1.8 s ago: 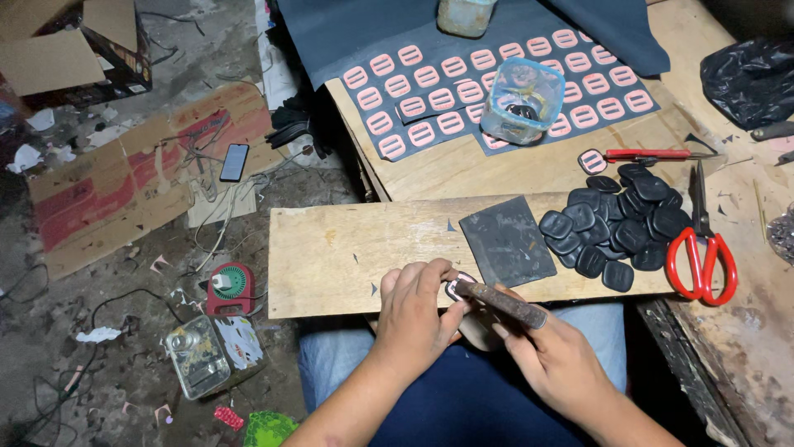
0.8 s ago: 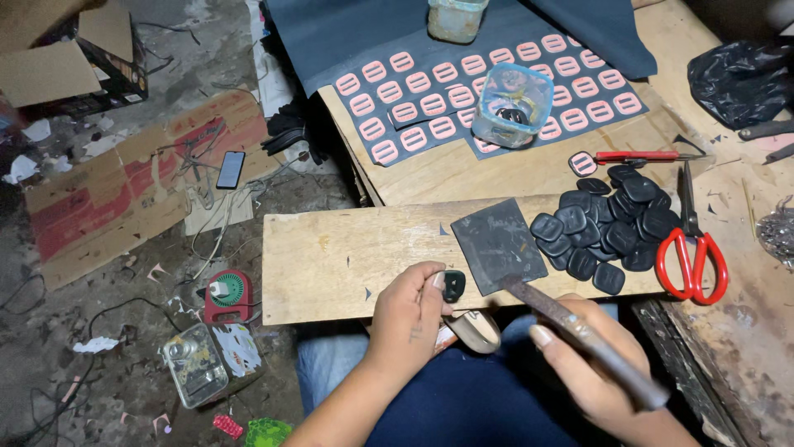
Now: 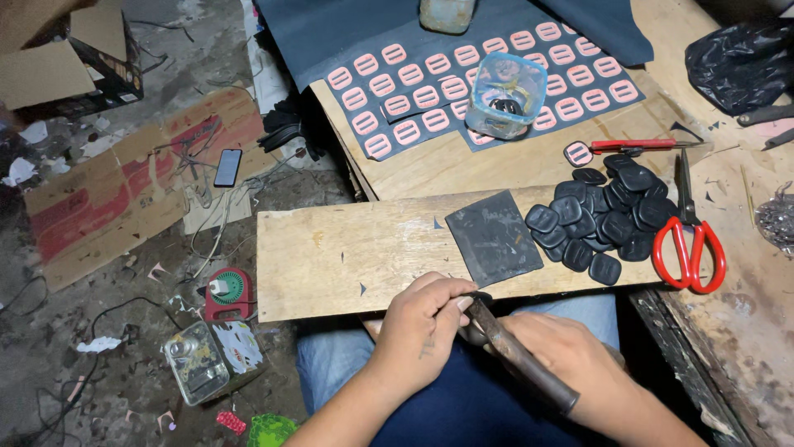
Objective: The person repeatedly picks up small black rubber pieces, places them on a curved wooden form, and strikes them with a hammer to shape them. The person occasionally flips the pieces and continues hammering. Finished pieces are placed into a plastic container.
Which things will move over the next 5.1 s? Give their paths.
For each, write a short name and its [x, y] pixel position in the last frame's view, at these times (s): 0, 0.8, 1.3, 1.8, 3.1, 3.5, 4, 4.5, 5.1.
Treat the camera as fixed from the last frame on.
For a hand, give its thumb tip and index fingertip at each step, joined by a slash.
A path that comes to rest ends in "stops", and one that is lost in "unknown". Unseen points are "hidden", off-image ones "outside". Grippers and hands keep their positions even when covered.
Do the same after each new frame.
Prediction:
hammer with wooden handle: [514, 349] [504, 350] [513, 349] [517, 342] [493, 360] [521, 303] [507, 278] [488, 312] [502, 300]
black rubber buckle piece: [478, 300] [474, 294] [465, 291] [476, 305] [457, 312] [447, 276] [441, 288] [441, 287] [449, 284]
left hand: [459, 302]/[471, 292] [455, 297]/[464, 290] [453, 299]/[465, 279] [455, 308]/[473, 298] [457, 317]/[464, 313] [433, 287]/[441, 268] [439, 306]/[434, 282] [440, 306]/[428, 275] [451, 303]/[435, 269]
right hand: [504, 364]/[493, 337] [495, 361]/[485, 336] [498, 362]/[490, 339] [497, 351]/[496, 330] [488, 364]/[489, 342] [521, 326]/[528, 296] [493, 305]/[490, 274] [486, 331]/[470, 286] [497, 324]/[485, 275]

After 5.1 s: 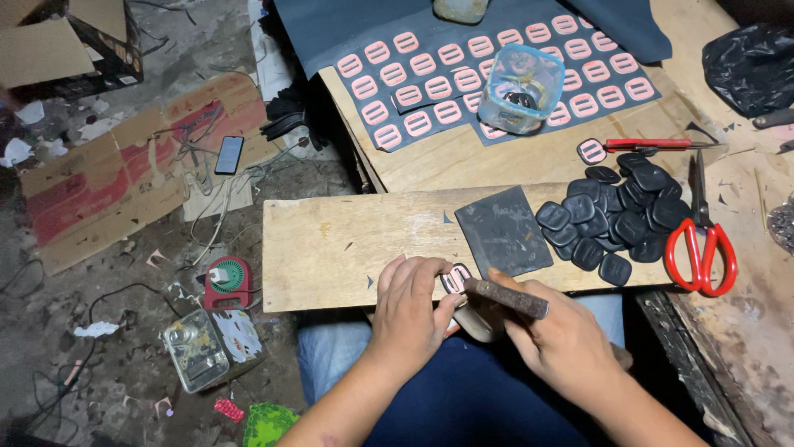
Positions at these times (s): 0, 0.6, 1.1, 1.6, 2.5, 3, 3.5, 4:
hammer with wooden handle: [509, 297] [508, 289] [501, 290] [491, 280] [494, 277] [498, 257] [539, 260] [539, 260]
black rubber buckle piece: [455, 279] [455, 280] [455, 282] [451, 282] [454, 283] [444, 265] [475, 240] [522, 96]
left hand: [457, 298]/[442, 264] [459, 301]/[444, 261] [457, 309]/[456, 294] [457, 307]/[459, 293] [458, 309]/[459, 293] [426, 266]/[433, 262] [445, 269]/[445, 255] [443, 275]/[439, 253]
right hand: [503, 321]/[492, 272] [501, 316]/[488, 268] [497, 316]/[486, 270] [490, 310]/[477, 267] [492, 294]/[478, 252] [499, 265]/[492, 235] [486, 237]/[480, 224] [568, 141]/[570, 129]

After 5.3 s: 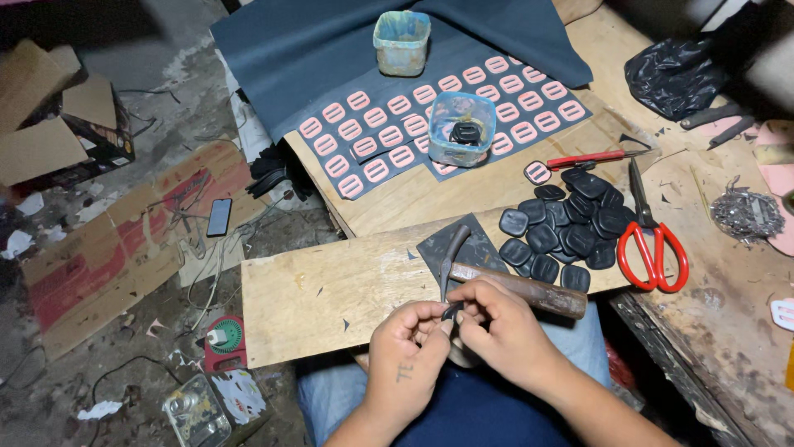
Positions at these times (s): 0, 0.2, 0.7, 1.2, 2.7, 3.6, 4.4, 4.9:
hammer with wooden handle: [494, 283] [494, 283] [494, 283] [494, 283] [494, 283] [464, 278] [451, 310] [439, 320]
black rubber buckle piece: [452, 310] [441, 305] [446, 309] [452, 297] [440, 311] [425, 310] stops
left hand: [447, 326]/[448, 309] [434, 317]/[432, 297] [446, 320]/[441, 294] [454, 323]/[449, 300] [441, 321]/[440, 301] [422, 328]/[421, 315] [431, 331]/[428, 309] [431, 333]/[412, 299]
right hand: [463, 319]/[455, 299] [456, 319]/[450, 297] [464, 322]/[448, 304] [476, 306]/[463, 308] [463, 323]/[459, 313] [489, 301]/[494, 264] [494, 342]/[490, 321] [482, 344]/[467, 303]

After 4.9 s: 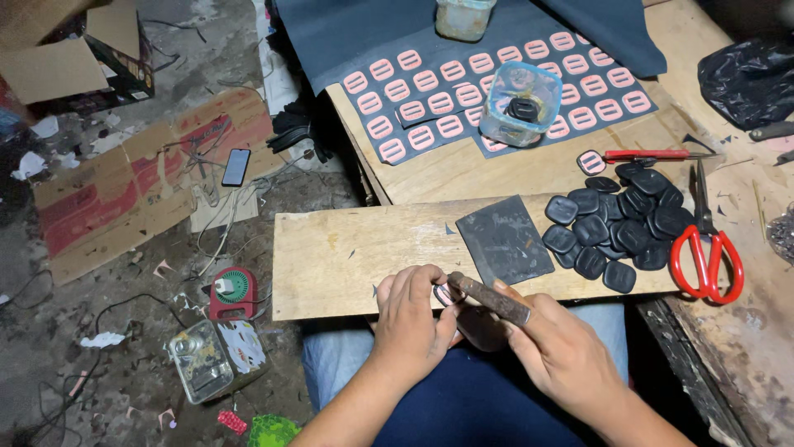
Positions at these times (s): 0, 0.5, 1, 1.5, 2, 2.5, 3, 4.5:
hammer with wooden handle: [493, 299] [493, 276] [499, 301] [495, 299] [503, 286] [566, 334] [512, 360] [504, 360]
black rubber buckle piece: [447, 292] [448, 290] [456, 288] [454, 285] [456, 286] [451, 279] [461, 294] [483, 310]
left hand: [452, 312]/[439, 276] [453, 309]/[432, 274] [458, 308]/[443, 278] [456, 307]/[442, 274] [457, 309]/[435, 258] [440, 283]/[445, 270] [459, 293]/[465, 279] [457, 314]/[478, 299]
right hand: [505, 331]/[496, 287] [505, 322]/[503, 296] [512, 336]/[502, 296] [502, 330]/[497, 300] [514, 324]/[508, 296] [532, 343]/[534, 319] [504, 367]/[502, 333] [505, 369]/[494, 339]

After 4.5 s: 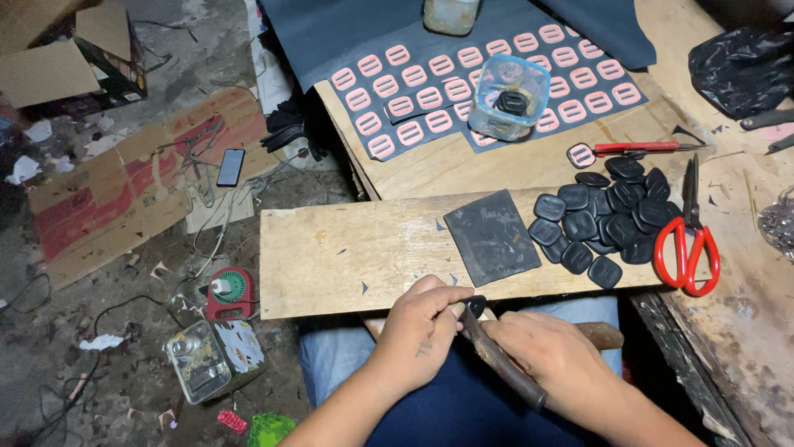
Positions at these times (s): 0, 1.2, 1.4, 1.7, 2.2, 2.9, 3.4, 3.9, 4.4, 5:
hammer with wooden handle: [496, 355] [507, 353] [503, 354] [503, 355] [498, 355] [516, 307] [495, 278] [492, 290] [481, 286] [493, 306]
black rubber buckle piece: [475, 305] [467, 313] [460, 316] [461, 305] [467, 313] [446, 279] stops
left hand: [450, 310]/[470, 295] [458, 321]/[471, 308] [457, 321]/[468, 311] [449, 313]/[462, 296] [451, 320]/[468, 303] [433, 295]/[436, 284] [440, 301]/[436, 274] [441, 302]/[438, 272] [441, 305]/[439, 267] [441, 311]/[442, 278]
right hand: [498, 364]/[486, 335] [490, 356]/[495, 337] [488, 358]/[492, 339] [491, 366]/[492, 345] [490, 364]/[489, 341] [514, 328]/[520, 301] [485, 304]/[479, 268] [502, 323]/[481, 278] [476, 314]/[467, 273] [488, 328]/[474, 279]

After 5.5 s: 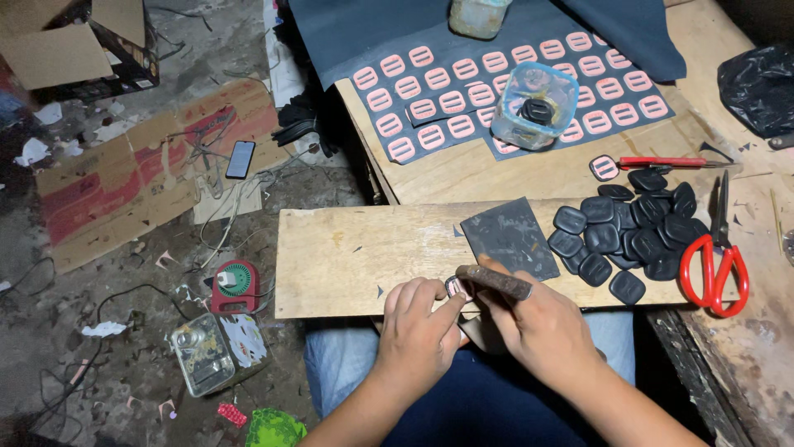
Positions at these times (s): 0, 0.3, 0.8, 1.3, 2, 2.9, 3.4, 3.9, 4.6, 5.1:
hammer with wooden handle: [495, 281] [514, 307] [496, 313] [508, 289] [498, 269] [524, 280] stops
black rubber buckle piece: [458, 289] [466, 296] [454, 298] [462, 298] [454, 291] [534, 109] stops
black rubber buckle piece: hidden hidden hidden hidden [566, 220] [566, 220] [562, 221] [506, 272] [465, 298] [472, 303]
left hand: [456, 324]/[462, 296] [463, 337]/[466, 306] [463, 331]/[465, 309] [460, 325]/[465, 308] [435, 288]/[433, 279] [461, 315]/[457, 285] [459, 316]/[460, 288] [473, 311]/[469, 278] [467, 310]/[464, 284] [476, 313]/[472, 285]
right hand: [487, 304]/[481, 263] [505, 332]/[497, 286] [494, 331]/[483, 281] [494, 311]/[486, 279] [501, 284]/[497, 256] [566, 207]/[570, 184] [554, 240]/[568, 219] [523, 277]/[517, 254] [485, 314]/[476, 298] [488, 315]/[482, 308]

